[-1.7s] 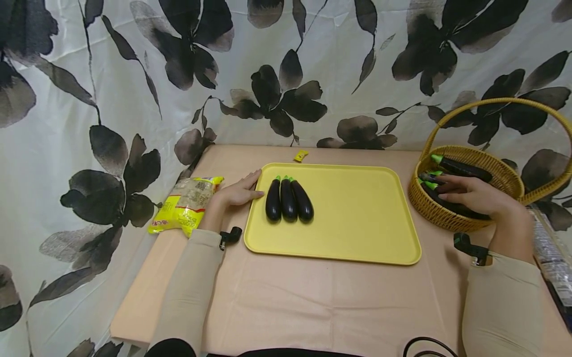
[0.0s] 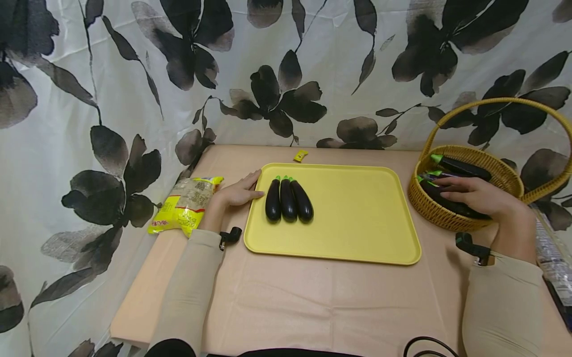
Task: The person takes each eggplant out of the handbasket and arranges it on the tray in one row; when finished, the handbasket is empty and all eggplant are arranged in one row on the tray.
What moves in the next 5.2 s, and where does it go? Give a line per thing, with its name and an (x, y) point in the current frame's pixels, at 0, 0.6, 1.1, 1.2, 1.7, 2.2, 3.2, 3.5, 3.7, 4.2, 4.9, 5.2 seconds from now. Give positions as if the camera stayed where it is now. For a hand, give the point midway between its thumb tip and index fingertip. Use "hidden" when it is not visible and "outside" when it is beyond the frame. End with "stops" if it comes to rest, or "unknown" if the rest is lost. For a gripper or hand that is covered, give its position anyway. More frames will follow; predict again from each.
dark eggplant with green stem: (448, 199) (446, 196) (440, 183) (436, 180) (408, 171) (382, 174) (342, 190) (332, 190) (328, 193) (325, 199) (324, 201) (320, 201)
right hand: (438, 188) (440, 186) (433, 175) (430, 172) (406, 164) (379, 166) (334, 183) (324, 185) (319, 187) (315, 192) (316, 191) (312, 194)

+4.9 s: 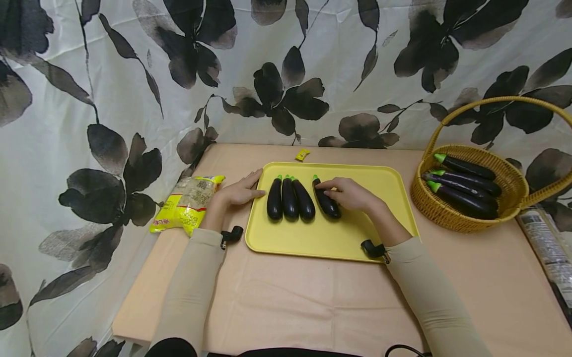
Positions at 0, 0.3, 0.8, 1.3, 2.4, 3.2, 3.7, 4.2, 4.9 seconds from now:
right hand: (319, 189) (315, 192) (315, 192) (316, 193) (381, 160) (426, 160) (446, 163) (455, 177) (455, 188)

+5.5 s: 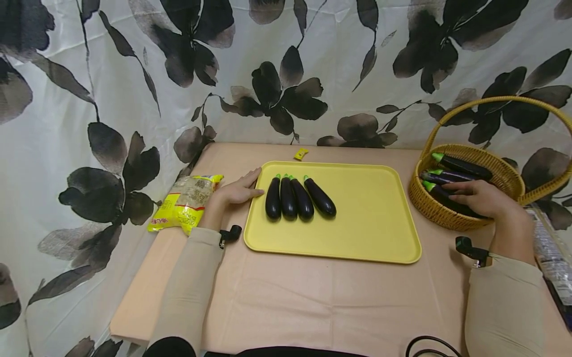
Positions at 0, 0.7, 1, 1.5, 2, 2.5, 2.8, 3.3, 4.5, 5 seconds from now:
purple eggplant with green stem: (457, 201) (462, 193) (458, 187) (449, 181) (428, 175) (400, 170) (385, 174) (367, 180) (344, 199) (339, 199)
right hand: (451, 191) (454, 183) (452, 177) (444, 170) (425, 164) (397, 158) (381, 162) (361, 167) (332, 189) (333, 190)

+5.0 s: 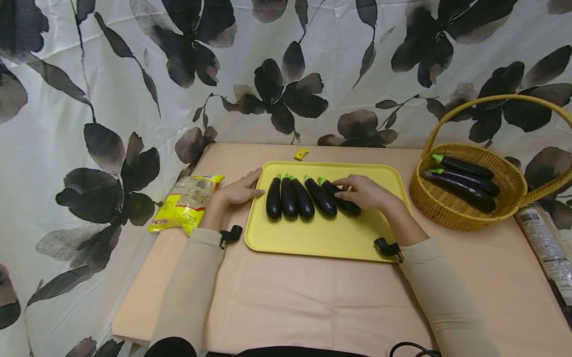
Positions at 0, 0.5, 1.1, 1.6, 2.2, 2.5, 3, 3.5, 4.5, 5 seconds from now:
right hand: (333, 190) (330, 191) (330, 191) (346, 173) (390, 155) (413, 152) (452, 154) (450, 166) (448, 178) (447, 185)

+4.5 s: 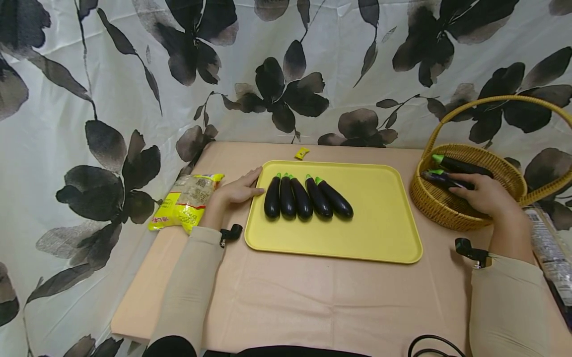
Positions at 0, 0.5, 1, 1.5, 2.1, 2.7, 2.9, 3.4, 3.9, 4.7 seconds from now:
long eggplant with dark stem: (456, 187) (454, 195) (454, 195) (456, 193) (462, 182) (451, 179) (442, 178) (414, 179) (397, 180) (370, 191)
right hand: (450, 180) (449, 186) (451, 186) (452, 182) (462, 169) (446, 167) (437, 168) (409, 170) (391, 171) (364, 182)

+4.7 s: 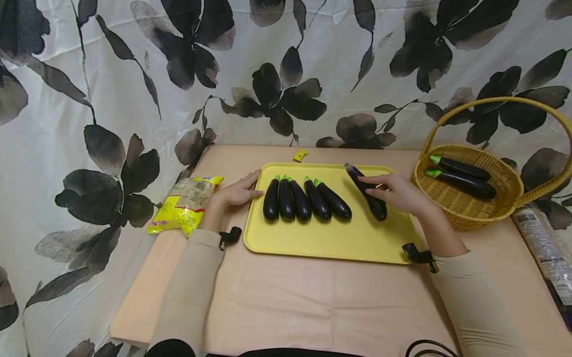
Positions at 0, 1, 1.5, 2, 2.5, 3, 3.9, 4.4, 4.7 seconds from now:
long eggplant with dark stem: (367, 192) (357, 202) (355, 202) stops
right hand: (362, 184) (349, 196) (346, 195) (345, 195) (343, 195) (347, 191) (398, 154) (429, 149) (443, 150)

